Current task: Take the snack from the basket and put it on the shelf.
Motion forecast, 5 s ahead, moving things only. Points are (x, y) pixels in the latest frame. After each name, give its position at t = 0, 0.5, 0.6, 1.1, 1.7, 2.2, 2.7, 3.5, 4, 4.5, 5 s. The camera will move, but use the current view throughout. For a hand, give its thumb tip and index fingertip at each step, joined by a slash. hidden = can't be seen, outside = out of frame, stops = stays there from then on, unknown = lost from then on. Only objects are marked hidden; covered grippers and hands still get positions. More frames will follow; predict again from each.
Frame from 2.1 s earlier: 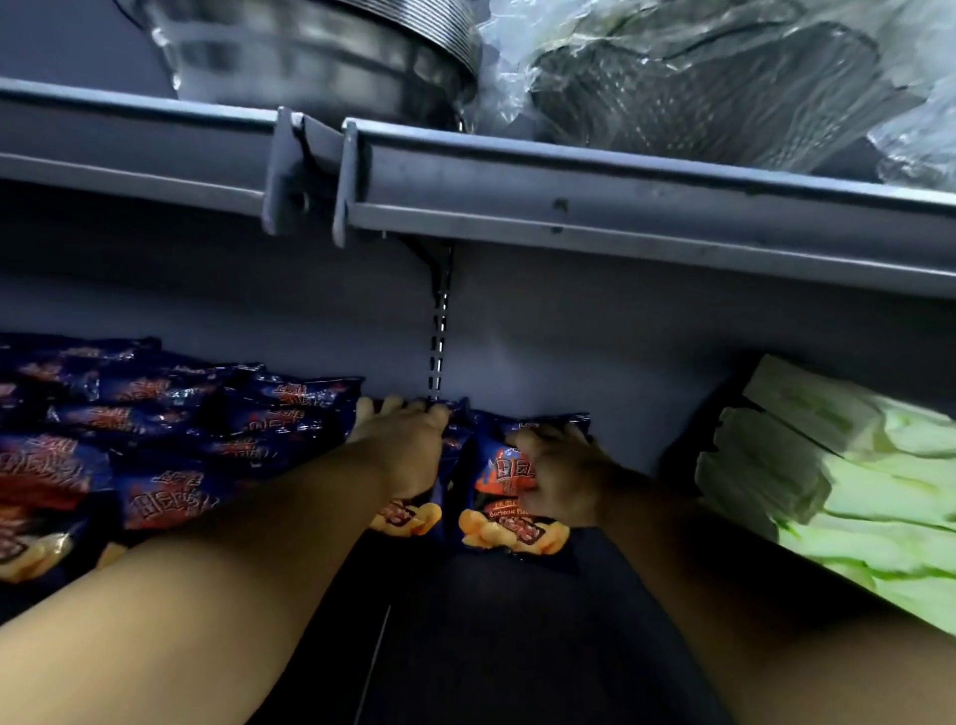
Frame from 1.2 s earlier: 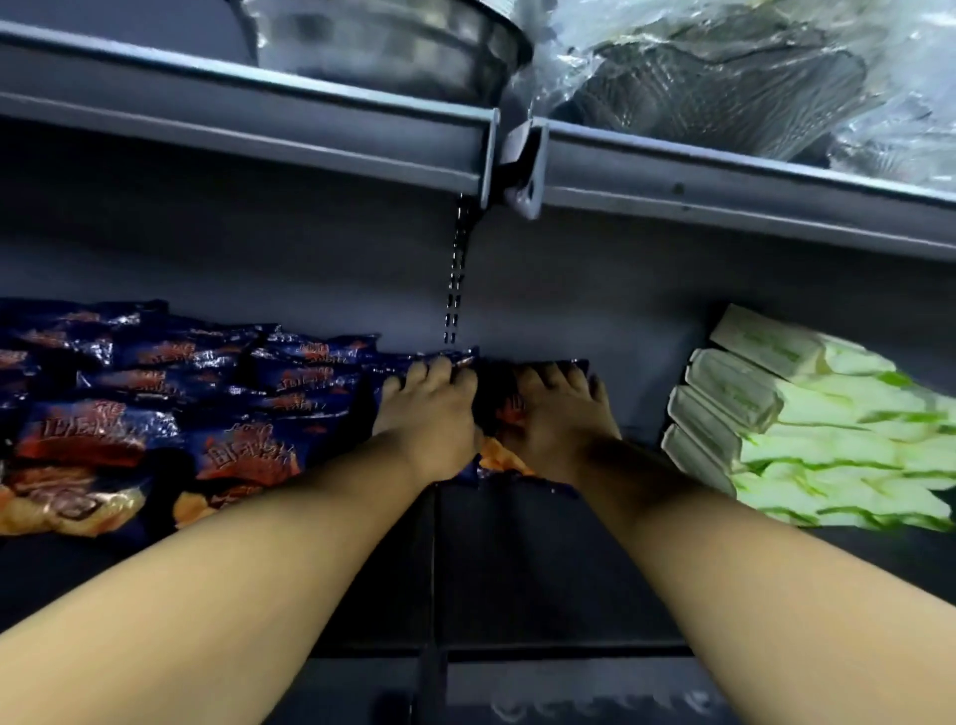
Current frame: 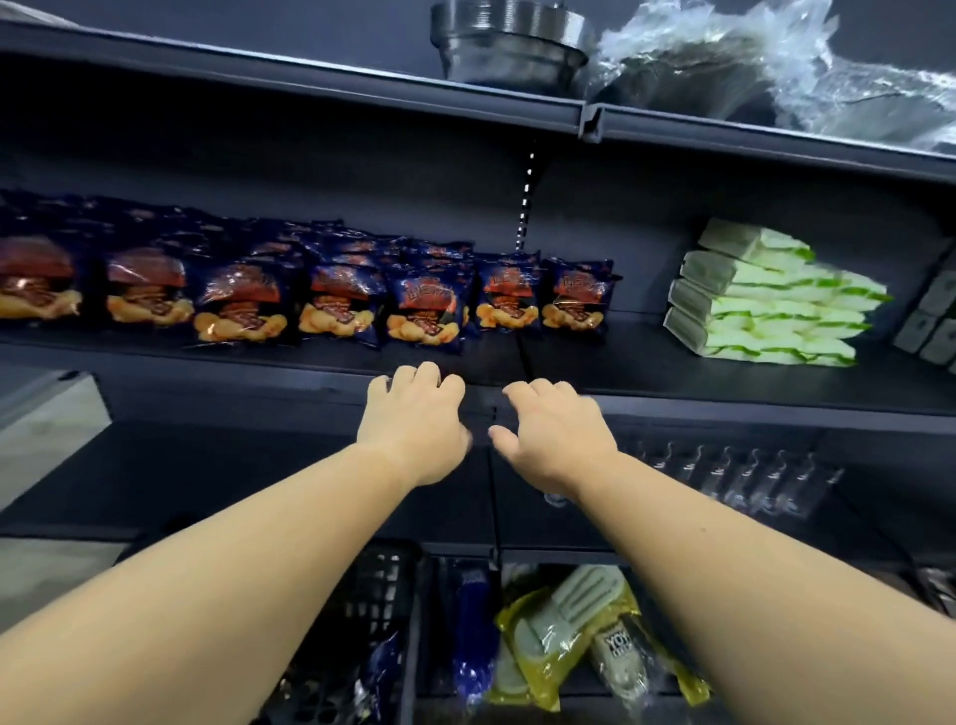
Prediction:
blue chip bag: hidden outside outside outside outside outside outside outside (223, 724) outside outside
blue chip bag: hidden (372, 672) (372, 672) (372, 672) (372, 672) (347, 670) (323, 674) (323, 675) (309, 706) outside outside
left hand: (470, 416)/(458, 384) (218, 511)/(224, 479) (211, 517)/(219, 486) (244, 554)/(247, 534) (237, 700)/(235, 684) outside/(224, 723) outside/(224, 721) (231, 723)/(209, 703) outside outside/(261, 694) outside/(224, 697)
right hand: (489, 421)/(506, 393) (243, 508)/(278, 494) (237, 510)/(273, 497) (273, 545)/(301, 539) (285, 676)/(313, 665) (289, 696)/(322, 666) (290, 704)/(301, 705) (305, 664)/(303, 681) (293, 677)/(308, 690) (300, 703)/(324, 683) (288, 724)/(310, 704)

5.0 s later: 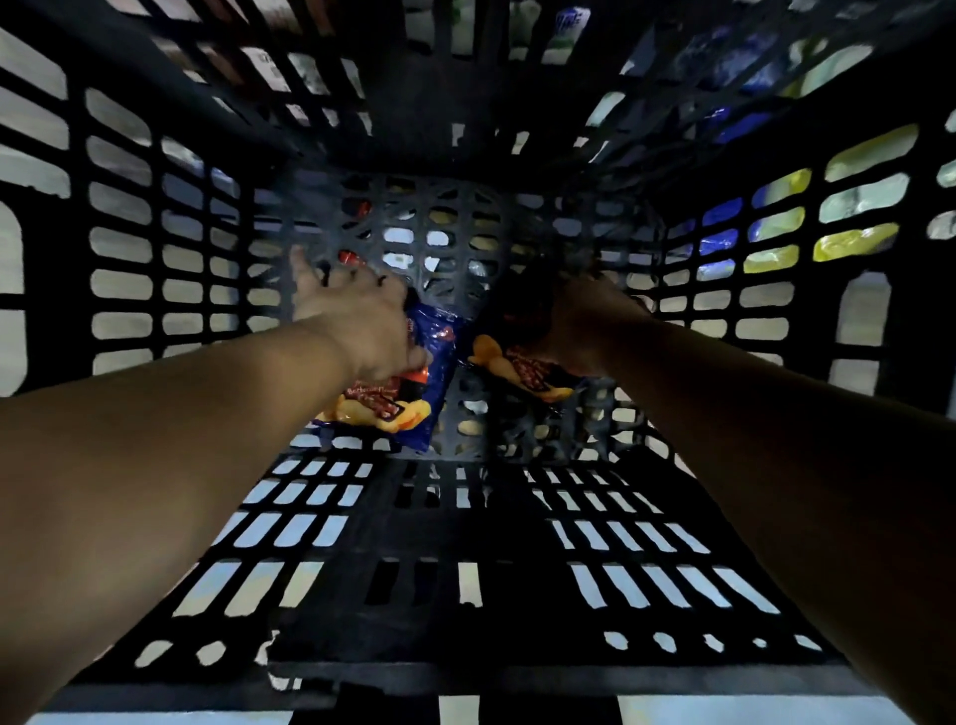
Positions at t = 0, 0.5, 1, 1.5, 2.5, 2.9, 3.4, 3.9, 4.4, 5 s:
blue chip bag: (394, 377) (395, 374) (458, 313) hidden hidden hidden hidden hidden hidden hidden
blue chip bag: (526, 341) (530, 346) (732, 247) hidden hidden hidden hidden hidden hidden hidden
left hand: (432, 350)/(391, 278) (420, 333)/(407, 305) (489, 306)/(368, 144) unknown
right hand: (518, 339)/(536, 300) (518, 331)/(552, 293) (745, 238)/(796, 115) unknown

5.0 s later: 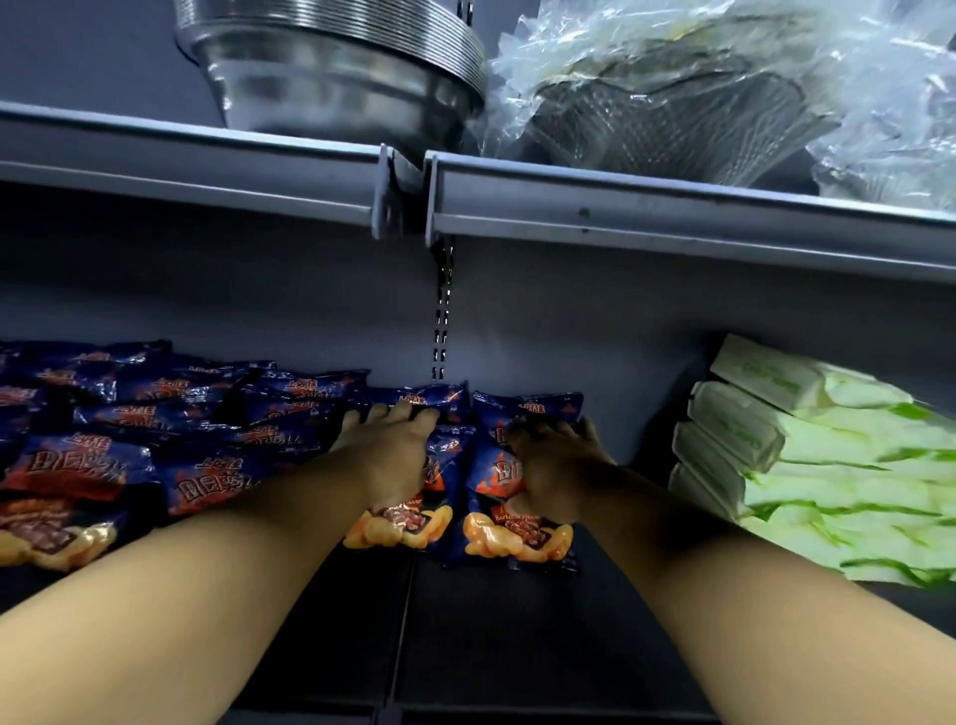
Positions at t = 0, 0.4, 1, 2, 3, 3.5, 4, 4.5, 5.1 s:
left hand: (418, 469)/(436, 401) (441, 466)/(443, 392) (454, 483)/(453, 408) (442, 507)/(433, 432) (458, 467)/(452, 417) (454, 475)/(451, 423) (468, 474)/(455, 427) (447, 481)/(437, 462) outside
right hand: (506, 499)/(499, 416) (503, 491)/(501, 417) (512, 488)/(514, 416) (468, 519)/(498, 441) (475, 497)/(498, 429) (477, 490)/(497, 429) (487, 479)/(510, 421) (490, 494)/(509, 464) (106, 598)/(198, 545)

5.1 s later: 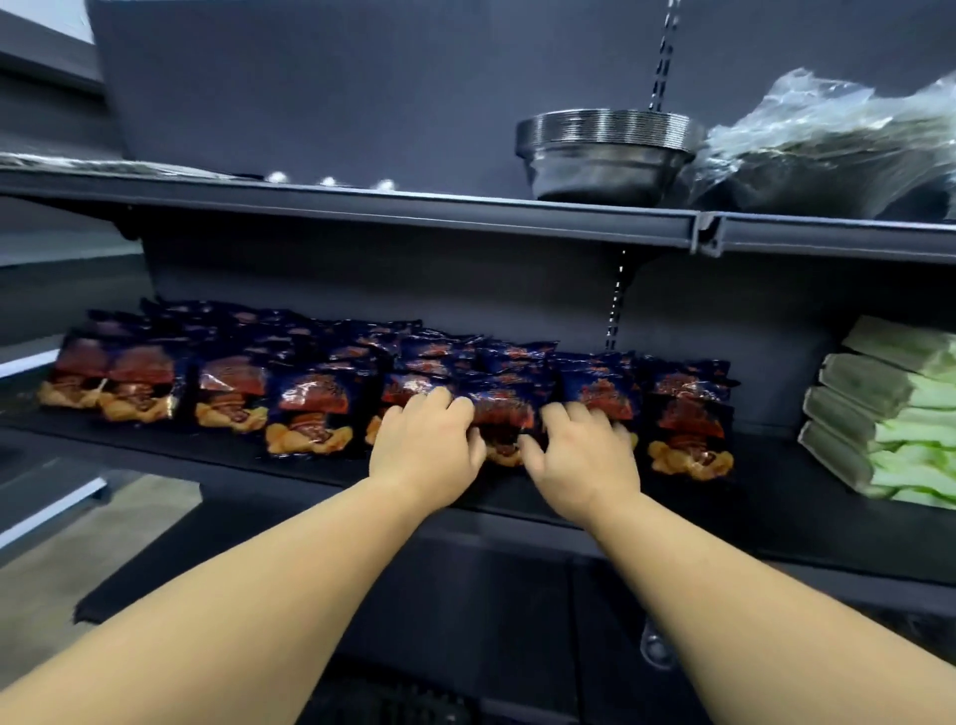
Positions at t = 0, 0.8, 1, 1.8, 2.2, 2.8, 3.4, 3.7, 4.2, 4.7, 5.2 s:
left hand: (480, 421)/(466, 415) (428, 418)/(411, 397) (431, 420)/(419, 391) (445, 433)/(445, 395) (444, 417)/(446, 381) (448, 418)/(446, 389) (416, 410)/(423, 382) (386, 397)/(388, 370) (316, 402)/(319, 379) (192, 380)/(204, 354) (221, 386)/(238, 346)
right hand: (521, 433)/(542, 419) (467, 430)/(491, 403) (469, 424)/(494, 392) (459, 421)/(488, 376) (458, 416)/(486, 373) (458, 420)/(486, 379) (431, 406)/(468, 382) (402, 394)/(440, 384) (339, 400)/(380, 387) (215, 374)/(262, 354) (235, 385)/(278, 359)

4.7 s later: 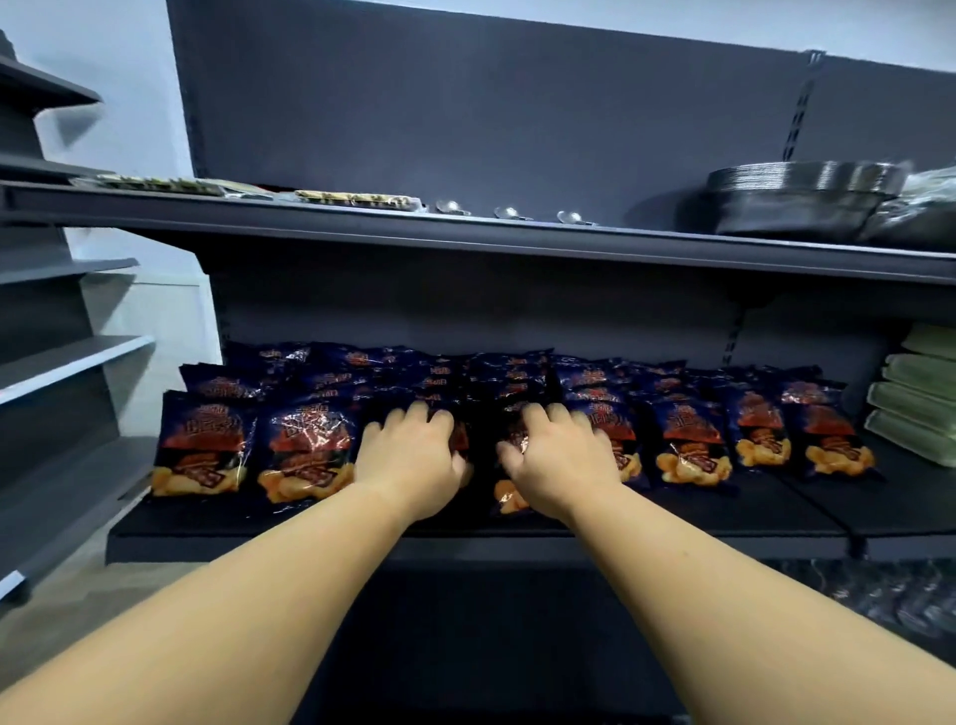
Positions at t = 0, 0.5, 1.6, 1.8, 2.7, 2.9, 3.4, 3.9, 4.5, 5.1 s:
left hand: (463, 445)/(446, 413) (465, 447)/(456, 397) (476, 437)/(464, 396) (472, 435)/(464, 395) (469, 433)/(457, 392) (469, 428)/(457, 389) (442, 421)/(428, 419) (273, 426)/(269, 423) (219, 437)/(226, 412) (252, 448)/(257, 403)
right hand: (500, 436)/(523, 406) (496, 444)/(515, 409) (492, 449)/(513, 403) (491, 447)/(510, 401) (496, 435)/(517, 392) (494, 431)/(513, 390) (486, 428)/(500, 421) (312, 428)/(338, 423) (253, 440)/(286, 414) (263, 458)/(305, 406)

